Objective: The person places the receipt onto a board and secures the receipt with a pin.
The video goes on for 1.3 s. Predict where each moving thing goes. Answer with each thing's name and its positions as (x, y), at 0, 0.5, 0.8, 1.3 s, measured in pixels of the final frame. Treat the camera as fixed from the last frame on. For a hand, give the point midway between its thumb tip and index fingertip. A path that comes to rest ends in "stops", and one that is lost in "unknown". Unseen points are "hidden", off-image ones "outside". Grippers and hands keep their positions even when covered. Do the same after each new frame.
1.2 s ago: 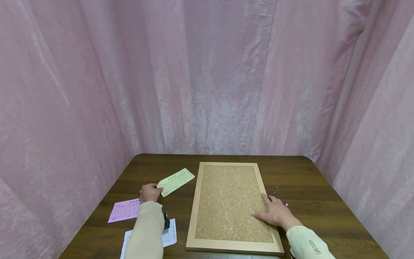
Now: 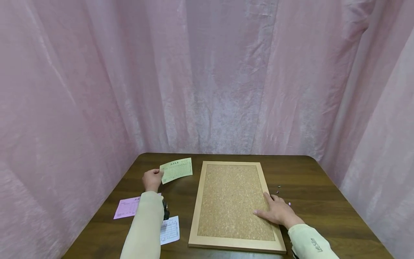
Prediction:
light green receipt: (177, 170) (181, 163) (189, 159) (201, 158)
left hand: (160, 171) (165, 163) (172, 159) (184, 159)

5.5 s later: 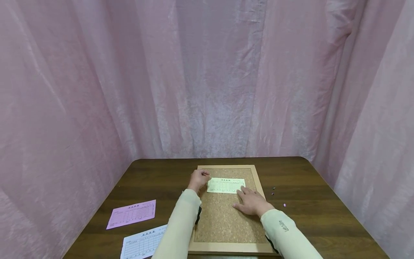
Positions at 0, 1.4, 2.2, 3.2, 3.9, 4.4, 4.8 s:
left hand: (208, 176) (209, 184) stops

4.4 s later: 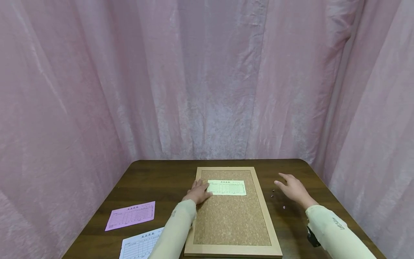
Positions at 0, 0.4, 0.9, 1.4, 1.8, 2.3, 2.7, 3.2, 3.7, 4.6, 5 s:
right hand: (274, 177) (278, 178) (278, 181) (277, 183) (274, 184) (274, 186) (273, 189) stops

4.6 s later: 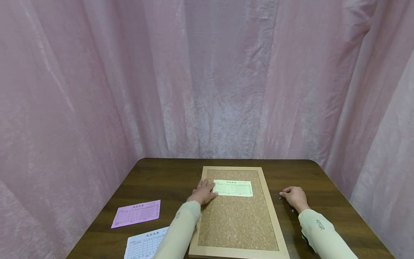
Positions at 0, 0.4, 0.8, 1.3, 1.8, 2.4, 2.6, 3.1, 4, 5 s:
small push pin: (280, 193) (280, 192) (280, 192) (280, 192) (281, 192) (281, 190) (281, 189) (283, 187) (265, 176) (241, 175)
right hand: (280, 192) (280, 193) (280, 192) (280, 192) (280, 192) (280, 190) (281, 189) (282, 186) (264, 175) (239, 174)

